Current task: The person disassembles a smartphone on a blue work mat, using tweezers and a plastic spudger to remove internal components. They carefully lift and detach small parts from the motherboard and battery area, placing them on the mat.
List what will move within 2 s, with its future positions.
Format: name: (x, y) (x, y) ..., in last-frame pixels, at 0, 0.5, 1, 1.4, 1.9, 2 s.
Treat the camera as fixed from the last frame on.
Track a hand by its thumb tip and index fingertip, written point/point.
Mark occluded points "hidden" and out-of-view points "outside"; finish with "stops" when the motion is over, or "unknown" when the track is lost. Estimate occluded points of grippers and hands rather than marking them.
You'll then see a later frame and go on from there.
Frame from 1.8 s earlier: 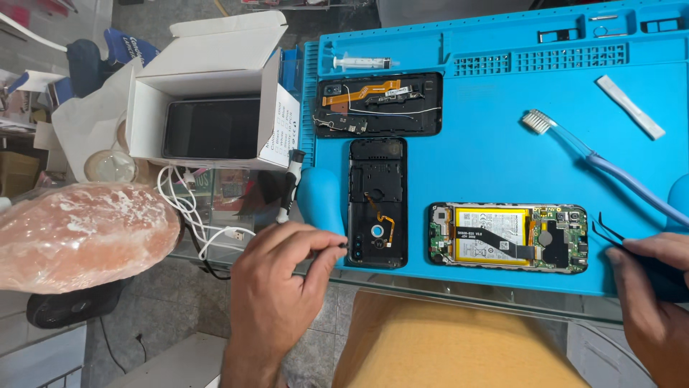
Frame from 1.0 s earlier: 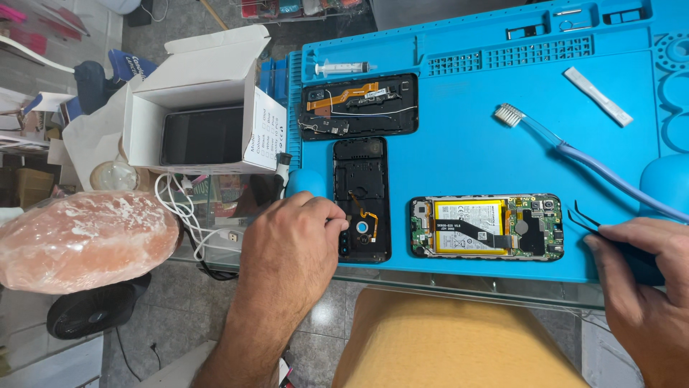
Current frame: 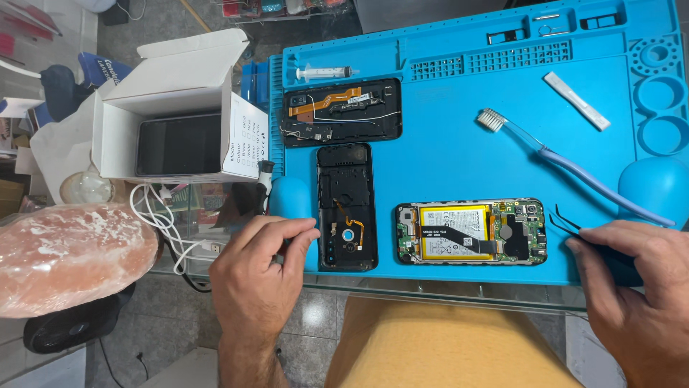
left hand: (315, 234)/(313, 223) (318, 240)/(331, 225) (405, 288)/(378, 292) (499, 338)/(445, 335) (496, 293)/(460, 300) (493, 291)/(457, 296)
right hand: (570, 244)/(589, 229) (570, 246)/(589, 227) (583, 233)/(597, 235) (591, 234)/(592, 226) (584, 254)/(594, 217) (580, 259)/(593, 222)

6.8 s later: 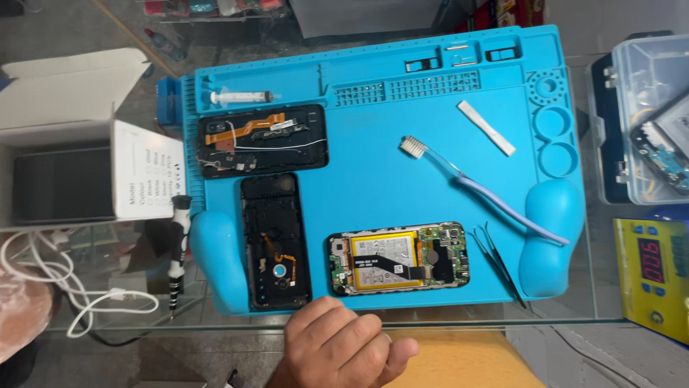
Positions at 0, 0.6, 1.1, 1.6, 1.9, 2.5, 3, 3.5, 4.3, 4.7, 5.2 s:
black curved tweezers: (500, 266) (500, 266) (500, 266) (500, 266) (502, 257) (517, 270) (530, 272) (525, 265) (512, 263) (509, 261) (515, 261)
left hand: (419, 347)/(381, 347) (419, 348)/(374, 354) (413, 378)/(367, 372) (364, 321)/(298, 229) (364, 322)/(306, 217) (360, 302)/(321, 216) (366, 306)/(325, 224) (363, 296)/(320, 253) (361, 296)/(328, 251) (361, 295)/(330, 253) (370, 296)/(316, 226)

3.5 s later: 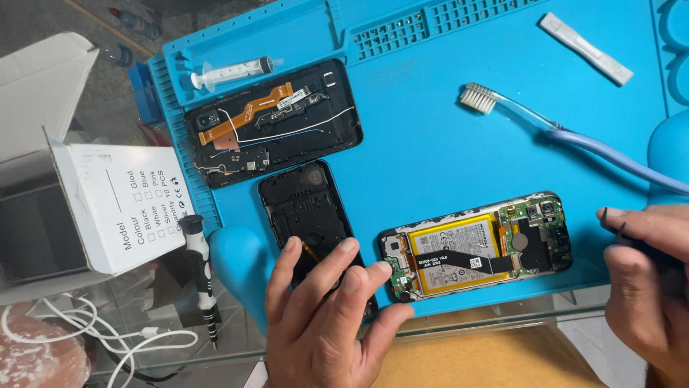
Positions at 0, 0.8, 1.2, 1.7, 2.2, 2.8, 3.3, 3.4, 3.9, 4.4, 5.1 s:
black curved tweezers: (647, 248) (640, 256) (640, 258) (643, 251) (639, 254) (633, 252) (633, 255) (633, 255) (664, 258) outside (606, 329)
left hand: (415, 300)/(357, 275) (412, 301)/(365, 264) (413, 301)/(369, 264) (425, 304)/(344, 238) (431, 305)/(352, 229) (435, 346)/(387, 289) (442, 354)/(395, 292) (439, 348)/(391, 290) (427, 313)/(360, 228) (439, 300)/(383, 219) (425, 296)/(383, 224)
right hand: (620, 247)/(618, 209) (600, 251)/(602, 212) (596, 251)/(597, 211) (596, 252)/(597, 210) (592, 252)/(593, 212) (589, 250)/(593, 210) (586, 251)/(590, 209) (585, 251)/(589, 210) (617, 248)/(609, 221) (621, 265)/(636, 249) (592, 291)/(595, 279)

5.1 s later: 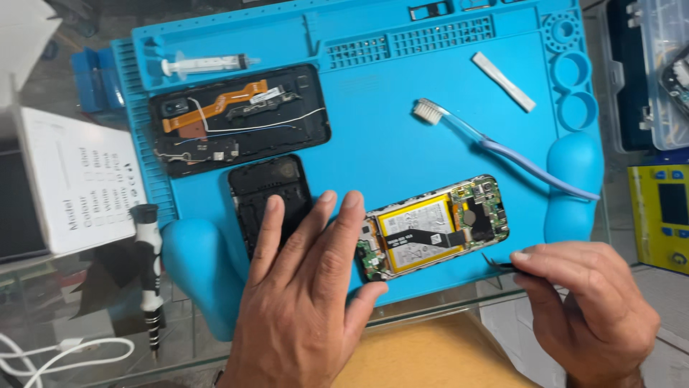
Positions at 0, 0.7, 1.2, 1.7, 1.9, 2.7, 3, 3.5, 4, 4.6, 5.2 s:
opened smartphone with yellow-edged battery: (431, 230) (435, 223) (430, 230) (428, 231) (430, 231) (432, 231) (432, 231) (432, 229) (432, 228) (434, 230) (445, 228)
black curved tweezers: (534, 274) (532, 266) (524, 263) (521, 264) (521, 268) (521, 268) (521, 269) (520, 268) (525, 267) (535, 270) (481, 299)
left hand: (385, 284)/(355, 206) (463, 270)/(458, 172) (458, 272)/(454, 175) (459, 271)/(451, 175) (463, 266)/(450, 175) (460, 241)/(482, 223) (462, 243)/(482, 223) (465, 241)/(482, 225) (467, 250)/(481, 226) (389, 278)/(390, 189) (416, 300)/(392, 217)
right hand: (518, 270)/(519, 260) (520, 268)/(509, 253) (519, 267)/(502, 253) (513, 269)/(499, 255) (516, 271)/(500, 257) (524, 275)/(501, 258) (523, 275)/(502, 258) (521, 273)/(500, 258) (524, 271)/(506, 257) (528, 278)/(523, 253) (471, 313)/(472, 287)

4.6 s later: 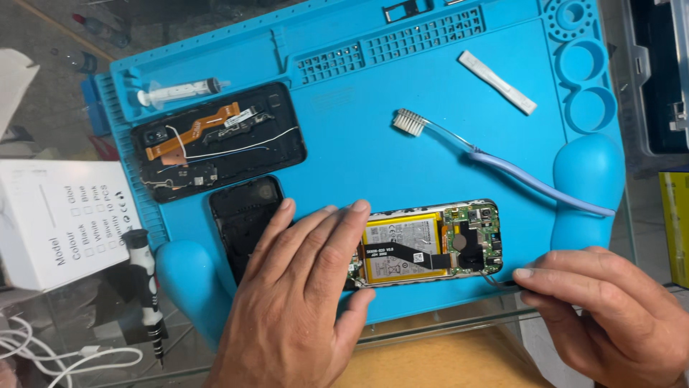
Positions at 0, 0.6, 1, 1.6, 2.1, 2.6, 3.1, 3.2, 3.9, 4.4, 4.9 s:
opened smartphone with yellow-edged battery: (418, 245) (427, 245) (419, 244) (422, 244) (415, 223) (417, 213) (409, 217) (410, 211) (404, 202) (402, 202) (399, 204)
black curved tweezers: (536, 288) (471, 318) (441, 309) (507, 274) (574, 182) outside (342, 0) (387, 5) (502, 284) (486, 277) (486, 277)
lavender and clear toothbrush: (496, 164) (496, 164) (496, 164) (496, 164) (501, 157) outside (264, 29) (251, 64) stops
left hand: (372, 293)/(361, 206) (400, 317)/(364, 235) (391, 304)/(356, 234) (388, 297)/(352, 240) (402, 290)/(344, 237) (418, 286)/(349, 226) (418, 280)/(339, 229) (423, 276)/(340, 228) (454, 278)/(363, 221) (437, 273)/(374, 228) (432, 273)/(372, 228)
right hand: (529, 296)/(522, 269) (460, 332)/(461, 305) (425, 322)/(429, 303) (502, 270)/(493, 254) (543, 167)/(559, 169) outside (314, 18)/outside (350, 43)/outside (494, 291)/(485, 270) (479, 279)/(471, 262) (475, 281)/(469, 265)

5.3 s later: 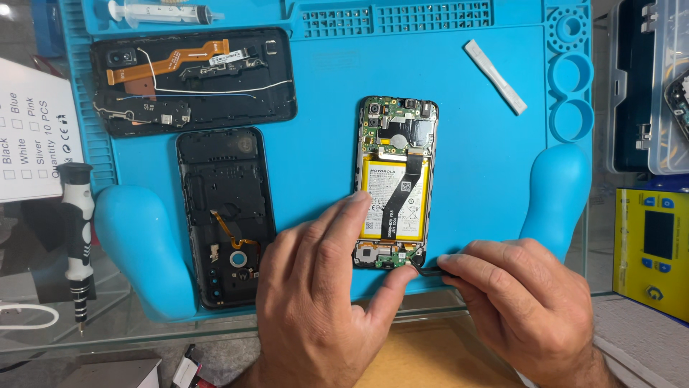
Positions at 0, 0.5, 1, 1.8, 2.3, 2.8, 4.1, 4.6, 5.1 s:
opened smartphone with yellow-edged battery: (394, 184) (395, 184) (396, 184) (396, 184) (396, 184) (395, 183) (397, 184) (401, 183) (412, 190)
black curved tweezers: (462, 273) (464, 273) (466, 274) (465, 274) (465, 274) (467, 273) (466, 273) (469, 269) (481, 272)
left hand: (415, 260)/(360, 199) (417, 264)/(356, 192) (420, 266)/(354, 188) (420, 267)/(354, 187) (420, 265)/(354, 188) (419, 266)/(355, 188) (419, 265)/(357, 189) (420, 265)/(387, 211) (435, 256)/(424, 257)
right hand: (451, 276)/(446, 258) (454, 274)/(446, 259) (453, 276)/(447, 259) (456, 276)/(447, 260) (457, 276)/(446, 260) (458, 275)/(447, 259) (455, 273)/(448, 258) (457, 269)/(454, 255) (470, 269)/(462, 256)

